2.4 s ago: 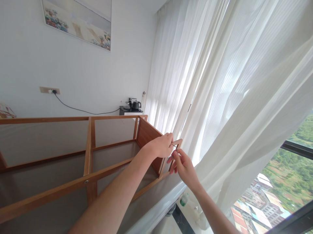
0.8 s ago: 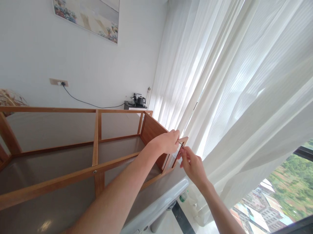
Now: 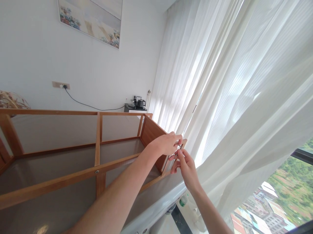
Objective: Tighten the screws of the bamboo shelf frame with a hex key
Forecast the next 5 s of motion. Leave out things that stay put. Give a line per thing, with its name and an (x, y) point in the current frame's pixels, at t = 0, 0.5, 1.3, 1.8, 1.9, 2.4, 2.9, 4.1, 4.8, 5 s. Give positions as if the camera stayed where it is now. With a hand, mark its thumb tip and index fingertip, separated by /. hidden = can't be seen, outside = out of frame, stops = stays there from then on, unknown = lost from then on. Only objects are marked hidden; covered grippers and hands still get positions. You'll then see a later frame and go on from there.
right hand: (179, 150)/(176, 156) (179, 153)/(177, 156) (181, 152)/(179, 157) (182, 152)/(178, 155) (182, 153)/(178, 155) (183, 153)/(178, 155) (180, 150)/(176, 157) (188, 156)/(181, 157) (183, 153)/(179, 153) (182, 151)/(179, 151)

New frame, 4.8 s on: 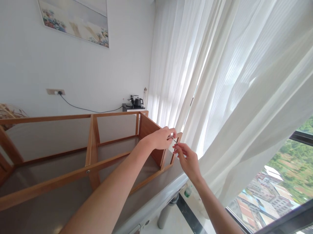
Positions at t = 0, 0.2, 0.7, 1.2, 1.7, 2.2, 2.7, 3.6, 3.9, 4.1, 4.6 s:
right hand: (177, 146)/(174, 146) (176, 144)/(174, 144) (177, 144)/(174, 144) (177, 144)/(174, 144) (173, 144)/(169, 147) (173, 145)/(170, 148) (174, 145)/(171, 147) (177, 146)/(174, 146) (176, 146)/(174, 146) (175, 146)/(173, 147) (172, 142)/(169, 148)

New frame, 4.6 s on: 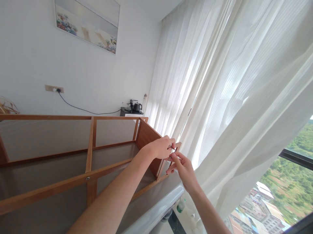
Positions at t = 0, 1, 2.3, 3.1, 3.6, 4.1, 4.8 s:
right hand: (172, 152)/(169, 158) (174, 155)/(172, 157) (179, 156)/(174, 155) (173, 154)/(170, 158) (174, 154)/(171, 157) (176, 155)/(173, 156) (172, 154)/(170, 158)

